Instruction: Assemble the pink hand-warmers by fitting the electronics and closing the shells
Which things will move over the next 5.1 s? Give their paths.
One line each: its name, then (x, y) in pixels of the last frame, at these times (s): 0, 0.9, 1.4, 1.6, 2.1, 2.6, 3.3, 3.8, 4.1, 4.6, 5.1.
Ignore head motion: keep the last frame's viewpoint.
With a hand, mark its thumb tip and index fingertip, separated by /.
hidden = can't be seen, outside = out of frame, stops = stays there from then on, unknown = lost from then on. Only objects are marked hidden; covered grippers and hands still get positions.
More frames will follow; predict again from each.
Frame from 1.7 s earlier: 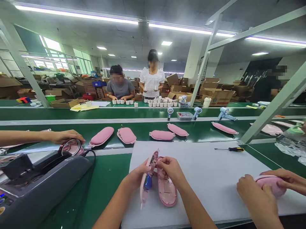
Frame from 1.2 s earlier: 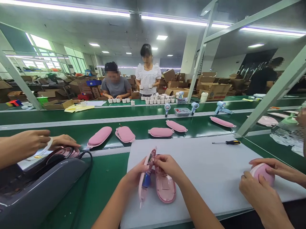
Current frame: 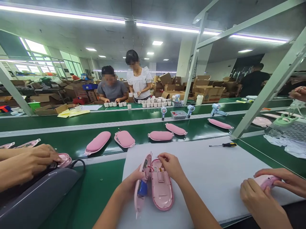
pink hand-warmer: (153, 182) (153, 185) (153, 184) (154, 188) (154, 182) (150, 182) (148, 185) (150, 183) (151, 183) (149, 184) (147, 187)
left hand: (145, 174)/(151, 161) (146, 180)/(151, 158) (149, 181)/(150, 157) (151, 182)/(150, 158) (148, 182)/(150, 156) (145, 166)/(147, 156) (137, 169)/(144, 152) (144, 176)/(147, 172) (141, 175)/(149, 168) (142, 175)/(149, 175) (142, 175)/(148, 158)
right hand: (159, 157)/(156, 159) (150, 168)/(153, 172) (149, 169)/(153, 175) (148, 169)/(153, 175) (160, 169)/(164, 160) (153, 172)/(157, 158) (152, 185)/(154, 166) (154, 182)/(158, 165) (155, 184)/(158, 166) (151, 184)/(153, 164) (148, 187)/(150, 163)

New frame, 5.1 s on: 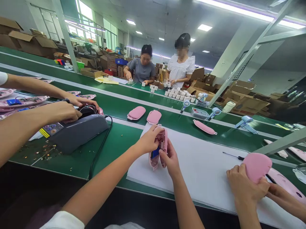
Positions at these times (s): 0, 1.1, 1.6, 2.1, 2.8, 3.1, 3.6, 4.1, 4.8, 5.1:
pink hand-warmer: (158, 150) (156, 146) (166, 161) (145, 161) (140, 177) (142, 174) (136, 173) (147, 194) (136, 209) (135, 220)
left hand: (157, 141)/(165, 131) (164, 137)/(159, 127) (163, 178)/(171, 139) (151, 166)/(155, 135) (152, 173)/(163, 152) (148, 169)/(163, 149) (137, 156)/(157, 154) unknown
right hand: (160, 149)/(164, 136) (154, 153)/(157, 138) unknown

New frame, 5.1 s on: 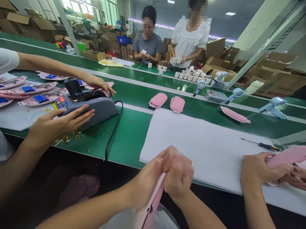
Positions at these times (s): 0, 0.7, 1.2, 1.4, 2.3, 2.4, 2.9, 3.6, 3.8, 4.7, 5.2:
pink hand-warmer: (152, 201) (152, 138) (163, 132) (166, 132) (173, 128) (169, 125) (158, 127) (157, 124) (160, 125) (180, 94) (192, 90)
pink hand-warmer: (158, 100) (158, 100) (158, 100) (158, 100) (158, 100) (158, 100) (158, 100) (158, 100) (158, 100) (159, 90) (165, 127)
left hand: (163, 155)/(179, 165) (157, 149)/(158, 137) (165, 148)/(169, 134) (164, 147)/(170, 134) (158, 141)/(162, 133) (149, 136)/(152, 131) (152, 133)/(152, 129) (150, 133)/(152, 129) (143, 126)/(144, 117) (160, 98)/(152, 90) (156, 120)/(157, 114)
right hand: (173, 154)/(167, 175) (169, 133)/(160, 139) (187, 126)/(168, 135) (188, 128)/(172, 138) (180, 129)/(170, 134) (172, 134)/(171, 127) (163, 138)/(162, 132) (164, 137)/(163, 132) (172, 134)/(170, 131) (179, 97)/(178, 99) (170, 115)/(159, 118)

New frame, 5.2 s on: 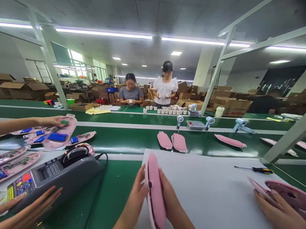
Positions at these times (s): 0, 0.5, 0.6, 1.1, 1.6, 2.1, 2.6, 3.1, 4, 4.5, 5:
pink hand-warmer: (155, 191) (153, 202) (152, 202) (156, 208) (158, 208) (158, 210) (158, 212) (155, 213) (157, 213) (158, 217) (158, 217)
left hand: (145, 180)/(146, 167) (143, 180)/(152, 178) (142, 181)/(151, 180) (143, 187)/(153, 185) (145, 198)/(153, 174) (144, 193)/(152, 174) (145, 195)/(154, 175) (144, 194)/(153, 176) (149, 199)/(155, 174) (154, 201)/(159, 180) unknown
right hand: (160, 166)/(150, 170) (164, 191)/(166, 178) (167, 194)/(170, 179) (160, 197)/(155, 199) (153, 189)/(153, 197) (164, 178)/(163, 179) (162, 178)/(160, 182) (152, 190)/(156, 193) (155, 192)/(157, 196) (154, 195)/(157, 198) (156, 186)/(154, 191)

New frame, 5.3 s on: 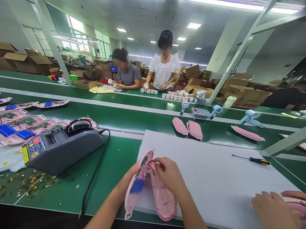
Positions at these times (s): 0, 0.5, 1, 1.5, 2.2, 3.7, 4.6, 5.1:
pink hand-warmer: (151, 186) (149, 187) (152, 189) (153, 189) (156, 191) (142, 178) (137, 182) (136, 184)
left hand: (142, 165)/(151, 157) (140, 165)/(150, 158) (142, 171)/(152, 157) (143, 172)/(152, 157) (150, 167)/(154, 156) (140, 164)/(138, 155) (132, 172)/(143, 162) (133, 164)/(141, 168)
right hand: (158, 164)/(151, 164) (154, 164)/(150, 167) (152, 168)/(150, 175) (153, 169)/(153, 175) (160, 168)/(158, 165) (153, 171)/(150, 157) (146, 179)/(148, 161) (143, 178)/(146, 161)

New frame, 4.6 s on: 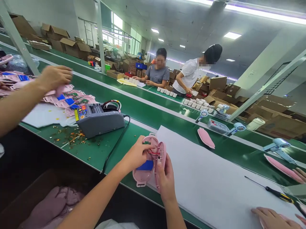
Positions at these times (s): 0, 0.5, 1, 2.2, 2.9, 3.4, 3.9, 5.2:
left hand: (147, 153)/(156, 149) (150, 146)/(154, 152) (148, 150)/(155, 144) (149, 150)/(147, 134) (147, 153)/(157, 150) (151, 150)/(151, 135) (154, 148)/(157, 144) (158, 144)/(159, 139)
right hand: (160, 161)/(162, 148) (157, 159)/(159, 149) (155, 157)/(158, 148) (156, 159)/(157, 148) (159, 158)/(158, 148) (160, 157)/(159, 148) (159, 157)/(158, 150) (153, 162)/(159, 146)

